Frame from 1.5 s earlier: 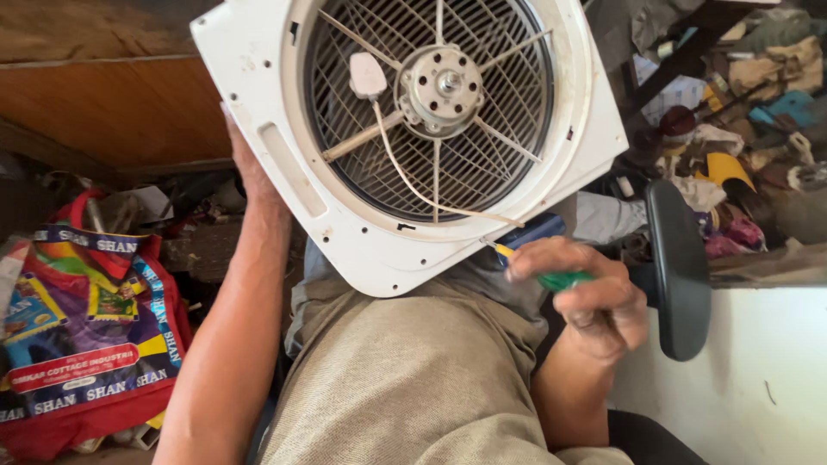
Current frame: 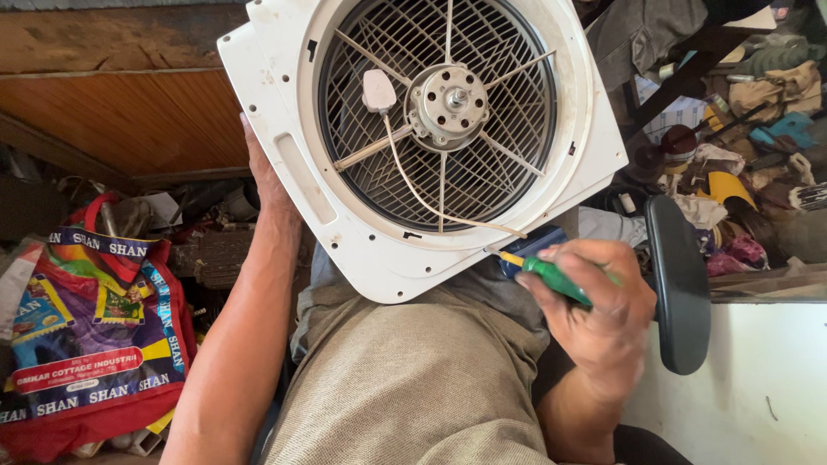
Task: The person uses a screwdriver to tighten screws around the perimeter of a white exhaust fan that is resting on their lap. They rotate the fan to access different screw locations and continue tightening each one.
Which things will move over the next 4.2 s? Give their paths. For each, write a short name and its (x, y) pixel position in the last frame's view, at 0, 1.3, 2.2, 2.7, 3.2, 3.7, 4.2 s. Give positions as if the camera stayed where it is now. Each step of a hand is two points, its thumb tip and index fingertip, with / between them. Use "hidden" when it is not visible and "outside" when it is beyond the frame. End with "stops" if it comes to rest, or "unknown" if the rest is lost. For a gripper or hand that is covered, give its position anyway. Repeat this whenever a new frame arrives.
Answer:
white exhaust fan: (429, 108) (431, 111) (436, 115) (443, 120) (443, 120) (443, 116) (444, 112)
green-handled screwdriver: (540, 270) (670, 323) (650, 206) (619, 185) (644, 206) (506, 265) (508, 267)
left hand: (248, 122)/(290, 98) (251, 121)/(291, 96) (248, 131)/(279, 111) (468, 281)/(456, 193) (367, 269)/(380, 200) (311, 240)/(324, 226) (308, 213)/(355, 198)
right hand: (521, 277)/(568, 259) (606, 292)/(666, 271) (690, 197)/(767, 136) (665, 172)/(721, 112) (644, 184)/(638, 140) (457, 283)/(438, 229) (458, 288)/(442, 228)

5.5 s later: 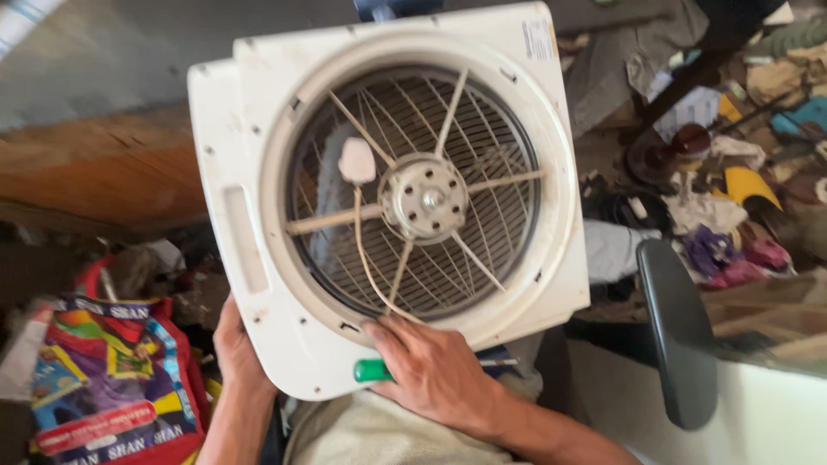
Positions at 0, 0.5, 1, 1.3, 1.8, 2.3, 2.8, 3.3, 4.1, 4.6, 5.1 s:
white exhaust fan: (403, 200) (394, 196) (384, 197) (391, 187) (399, 186) (396, 192) (402, 193) (401, 195) (396, 190) stops
green-handled screwdriver: (429, 367) (404, 366) (355, 352) (480, 313) (575, 375) (444, 428) (539, 396) (499, 415) (492, 414) (528, 400) (573, 419)
left hand: (238, 289)/(266, 266) (199, 317)/(240, 277) (197, 319)/(235, 273) (207, 317)/(239, 276) (213, 310)/(242, 275) (216, 313)/(245, 281) (221, 310)/(247, 277) (224, 309)/(246, 279) (225, 307)/(247, 278) (222, 308)/(248, 276) (218, 315)/(247, 277)
right hand: (368, 384)/(369, 323) (340, 390)/(344, 310) (322, 378)/(312, 311) (443, 314)/(443, 271) (554, 387)/(597, 371) (446, 426)/(507, 440) (536, 398)/(613, 410) (483, 412)/(539, 421) outside/(536, 450) (627, 452)/(595, 405) outside

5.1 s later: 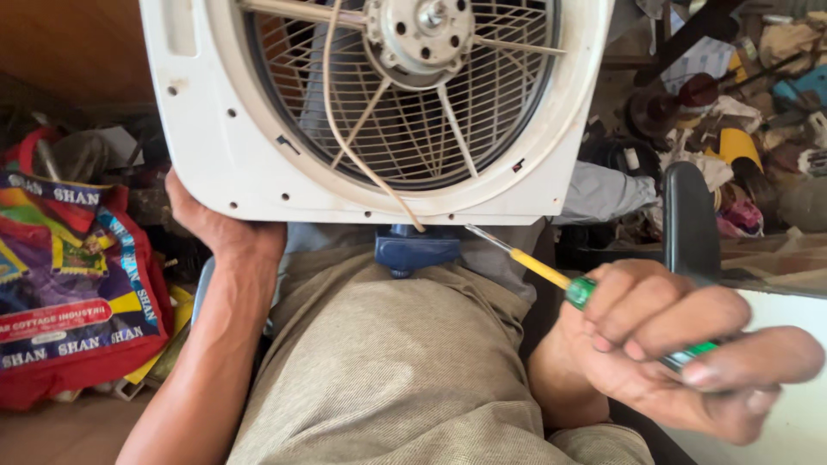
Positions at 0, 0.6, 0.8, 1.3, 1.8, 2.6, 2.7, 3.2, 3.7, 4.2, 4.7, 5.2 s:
white exhaust fan: (394, 45) (383, 27) (382, 33) (386, 33) (395, 35) (386, 34) (387, 35) (384, 35) (394, 37) (392, 32) (395, 31) (382, 29)
green-handled screwdriver: (584, 294) (600, 263) (609, 270) (558, 262) (526, 254) (515, 275) (518, 272) (509, 287) (512, 279) (513, 276) (649, 273) (631, 278)
right hand: (765, 397)/(699, 365) (760, 367)/(697, 334) (779, 379)/(710, 345) (696, 351)/(624, 326) (601, 327)/(550, 279) (582, 307)/(539, 275) (577, 308)/(543, 268) (591, 302)/(565, 267) (565, 296)/(588, 279) (590, 282)/(577, 260) (648, 296)/(730, 291) (693, 301)/(687, 237)

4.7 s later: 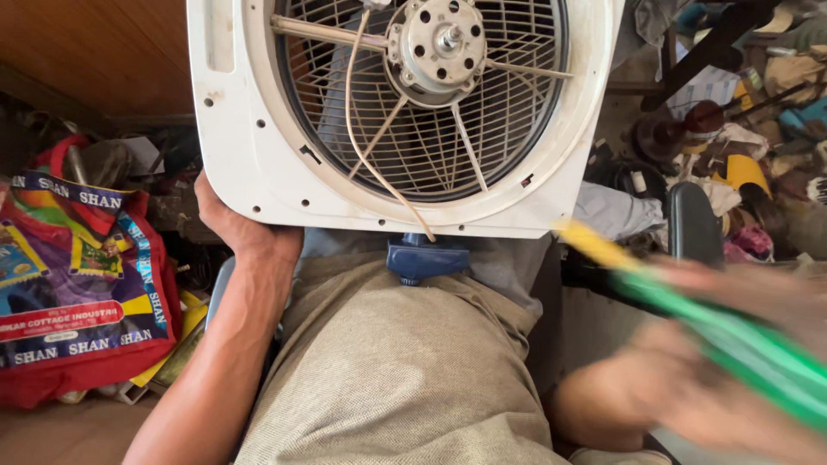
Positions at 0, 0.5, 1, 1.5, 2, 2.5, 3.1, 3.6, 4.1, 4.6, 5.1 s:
white exhaust fan: (416, 57) (403, 54) (411, 57) (409, 57) (407, 60) (402, 64) (410, 60) (409, 61) (388, 50) (380, 45) (398, 43)
green-handled screwdriver: (653, 289) (636, 294) (567, 274) (521, 281) (516, 271) (504, 272) (509, 272) (507, 274) (386, 223) (412, 214) (423, 216)
left hand: (208, 161)/(237, 129) (205, 164)/(238, 136) (209, 167)/(242, 138) (201, 171)/(233, 137) (200, 169)/(230, 139) (199, 171)/(228, 138) (201, 167)/(228, 138) (200, 170)/(227, 145) (192, 166)/(224, 143) (190, 167)/(237, 137) (218, 176)/(241, 151)
right hand: (651, 311)/(728, 307) (695, 318)/(690, 257) (597, 303)/(633, 272) (483, 295)/(540, 300) (489, 280)/(533, 283) (488, 287)/(516, 296) (487, 276)/(525, 278) (494, 296)/(548, 255) (339, 253)/(330, 177) (335, 231)/(337, 185) (345, 235)/(339, 183)

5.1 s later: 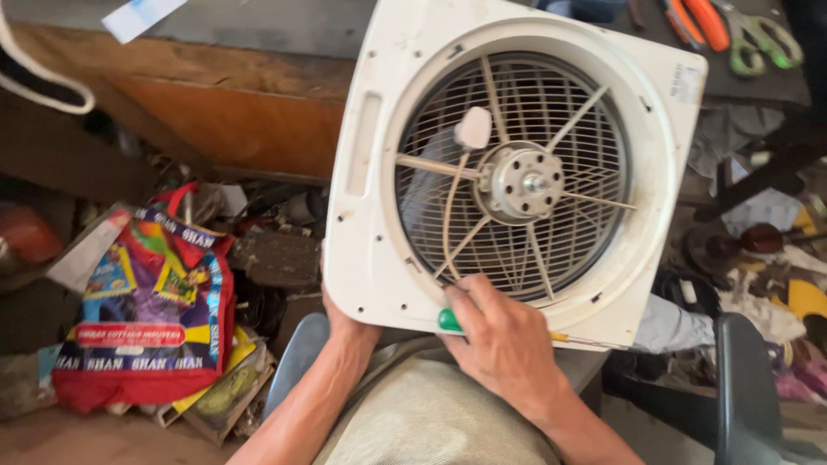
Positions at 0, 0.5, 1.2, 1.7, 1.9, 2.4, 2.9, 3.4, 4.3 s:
white exhaust fan: (510, 181) (517, 193) (530, 158) (539, 101) (539, 99) (541, 117) (547, 122) (547, 132) (541, 144)
green-handled screwdriver: (517, 332) (553, 345) (667, 259) (747, 73) outside (760, 16) (719, 4) (695, 8) outside
left hand: (335, 251)/(354, 231) (341, 228)/(361, 222) (456, 97)/outside (463, 84)/outside (464, 89)/outside (461, 96)/outside (462, 99)/outside (460, 102)/outside (455, 104)/outside
right hand: (445, 332)/(450, 290) (477, 344)/(477, 307) (622, 257)/(618, 217) (726, 87)/(744, 53) (726, 58)/(745, 27) (737, 17)/outside (706, 11)/outside (666, 45)/outside outside

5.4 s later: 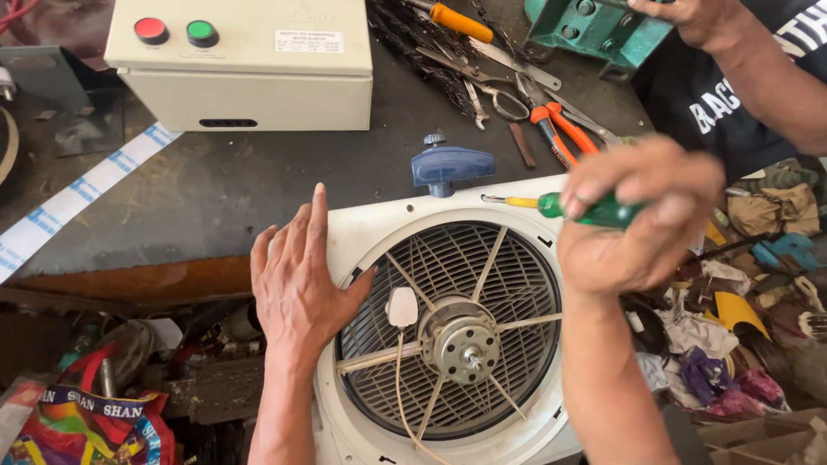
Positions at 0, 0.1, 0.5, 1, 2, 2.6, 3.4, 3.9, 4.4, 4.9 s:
green-handled screwdriver: (563, 207) (562, 207) (568, 196) (551, 201) (545, 208) (551, 209) (557, 211) (556, 209) (557, 206) (597, 208)
right hand: (666, 194)/(640, 174) (644, 226)/(620, 198) (648, 185)/(641, 158) (622, 195)/(612, 164) (522, 199)/(593, 167) (539, 206)/(600, 182) (543, 208)/(609, 193) (524, 213)/(605, 192) (545, 216)/(624, 186) (602, 216)/(677, 208)

